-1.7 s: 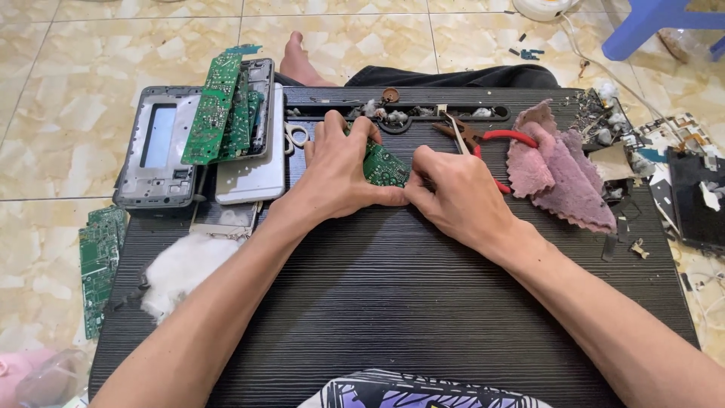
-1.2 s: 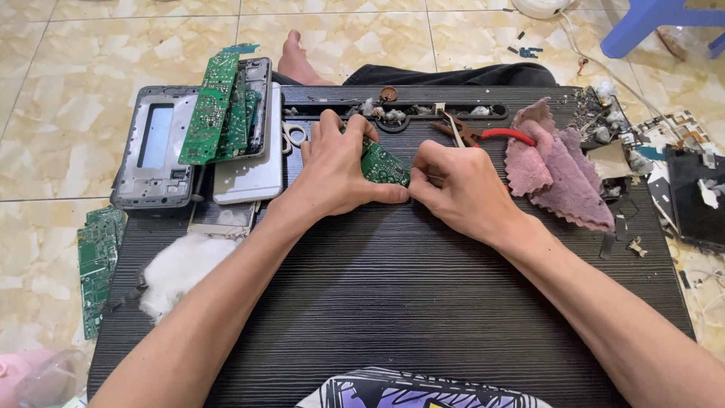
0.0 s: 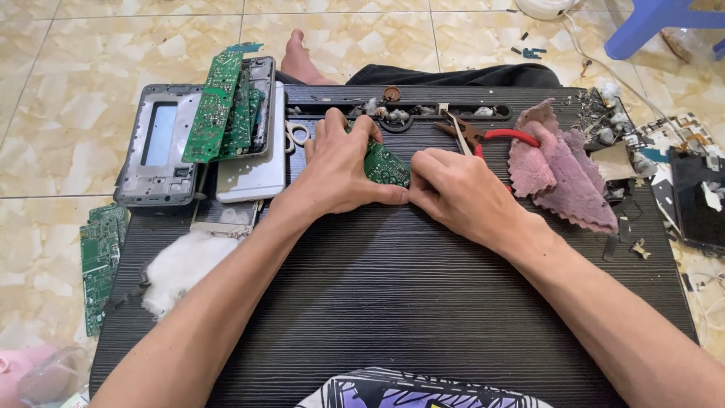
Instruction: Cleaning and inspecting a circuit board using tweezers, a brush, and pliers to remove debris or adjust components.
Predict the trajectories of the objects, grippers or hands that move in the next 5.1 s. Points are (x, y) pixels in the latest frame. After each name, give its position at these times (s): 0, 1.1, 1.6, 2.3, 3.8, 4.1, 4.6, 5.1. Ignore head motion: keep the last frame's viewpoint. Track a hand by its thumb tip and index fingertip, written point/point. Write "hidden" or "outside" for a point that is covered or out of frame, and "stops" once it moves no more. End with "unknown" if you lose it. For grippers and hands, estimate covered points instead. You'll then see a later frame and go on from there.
right hand: (410, 176)/(423, 185) (412, 170)/(430, 183) (408, 169)/(421, 181) (397, 174)/(419, 181) (407, 174)/(438, 187) (403, 175)/(433, 189) (398, 177)/(426, 192) (398, 182)/(434, 195)

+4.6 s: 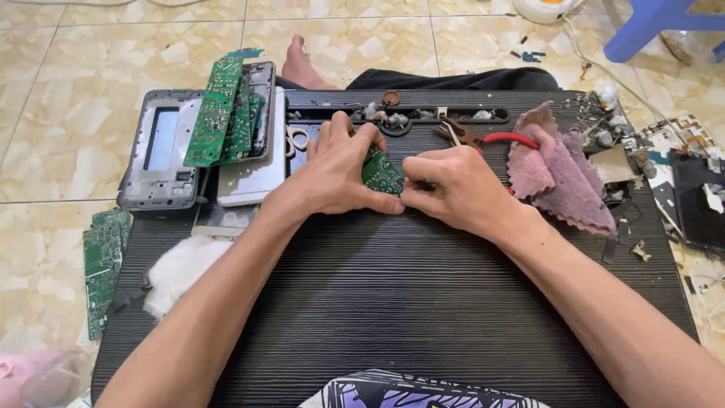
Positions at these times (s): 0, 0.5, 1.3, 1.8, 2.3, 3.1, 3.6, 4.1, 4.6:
thin metal rod tool: (424, 186) (428, 187) (435, 185) (438, 180) (432, 181) (431, 181) (432, 181) (428, 183) (419, 188)
right hand: (396, 179)/(424, 194) (396, 184)/(432, 197) (401, 182)/(435, 196) (412, 177)/(438, 190) (408, 177)/(432, 190) (406, 174)/(435, 189) (407, 174)/(435, 188) (404, 178)/(430, 191) (389, 187)/(421, 195)

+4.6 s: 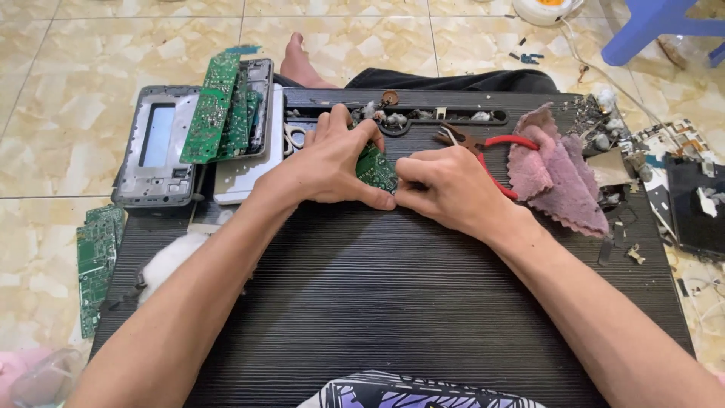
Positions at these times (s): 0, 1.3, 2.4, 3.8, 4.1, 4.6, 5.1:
small green circuit board: (375, 169) (376, 169) (377, 171) (382, 168) (383, 169) (384, 171) (387, 178)
thin metal rod tool: (417, 186) (419, 185) (419, 188) (438, 175) (434, 179) (429, 181) hidden
left hand: (390, 208)/(375, 150) (390, 211)/(379, 155) (391, 216)/(382, 158) (386, 126)/(365, 112) (387, 127)/(367, 115) (393, 125)/(368, 114) (399, 124)/(367, 119)
right hand: (387, 185)/(419, 193) (389, 187)/(423, 194) (390, 190)/(424, 197) (416, 178)/(421, 182) (413, 184)/(416, 188) (399, 180)/(422, 189) (397, 181)/(426, 194)

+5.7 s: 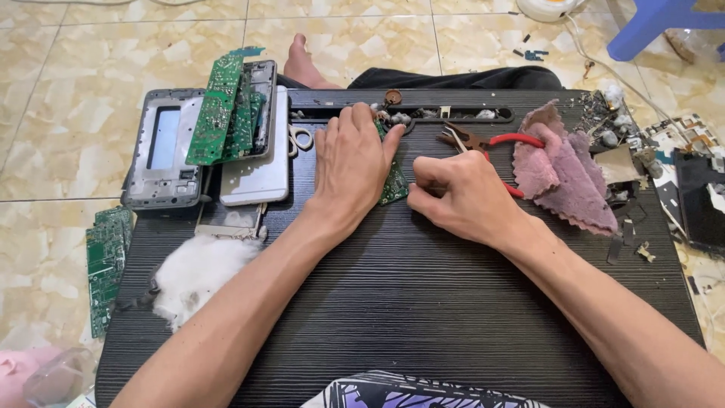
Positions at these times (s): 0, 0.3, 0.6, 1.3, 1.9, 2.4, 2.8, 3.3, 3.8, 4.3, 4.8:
small green circuit board: (393, 179) (394, 180) (393, 179) (394, 180) (394, 180) (380, 150) (375, 146) (375, 150) (379, 149) (385, 150) (387, 148)
thin metal rod tool: hidden hidden hidden hidden hidden (450, 168) (449, 156) (448, 153) (450, 154) (450, 148) (449, 142)
left hand: (403, 123)/(371, 121) (404, 124)/(371, 120) (402, 123)/(370, 121) (404, 125)/(371, 121) (405, 125)/(372, 123) (385, 100)/(359, 102) (368, 122)/(339, 128) (377, 155)/(344, 149) (381, 158)/(388, 135) (384, 155)/(393, 137) (386, 159)/(393, 139)
right hand: (405, 184)/(437, 199) (403, 183)/(432, 196) (400, 181)/(428, 192) (405, 183)/(432, 197) (408, 186)/(438, 201) (426, 164)/(428, 172) (424, 154)/(419, 150) (429, 147)/(417, 143) (431, 150)/(429, 148) (431, 144)/(437, 143) (439, 137)/(442, 139)

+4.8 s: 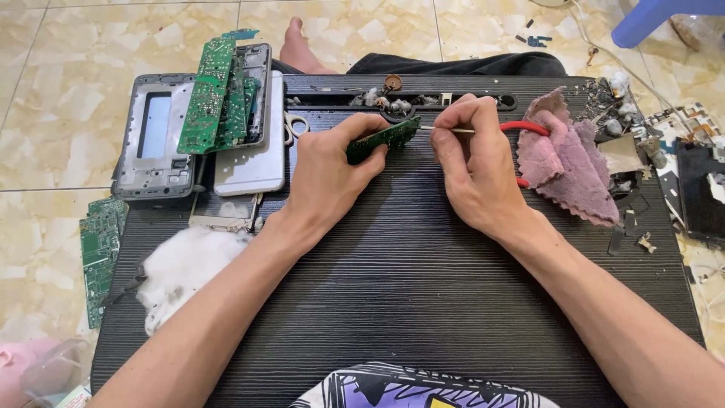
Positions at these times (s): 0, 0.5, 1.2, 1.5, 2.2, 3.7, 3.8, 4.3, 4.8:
small green circuit board: (385, 136) (387, 138) (391, 126) (391, 126) hidden (399, 110) (400, 111) stops
thin metal rod tool: (450, 129) (443, 119) (441, 115) (440, 116) (434, 113) (409, 88) (410, 90) (410, 91) (413, 99)
red-handled pliers: (510, 127) (510, 127) (510, 127) (510, 127) (510, 127) (491, 80) (478, 86) (463, 124) (460, 136)
left hand: (384, 148)/(391, 127) (375, 150)/(387, 132) (391, 132)/(402, 118) (395, 132)/(404, 118) (407, 128)/(417, 118) (393, 115)/(391, 107) (393, 116)/(391, 108) (393, 111)/(399, 109) (393, 118)/(403, 112)
right hand: (439, 125)/(442, 127) (427, 120)/(440, 110) (431, 109)/(431, 98) (428, 109)/(428, 94) (418, 111)/(414, 84) (491, 87)/(494, 64) (473, 88)/(483, 74) (457, 125)/(457, 115) (449, 134)/(454, 131)

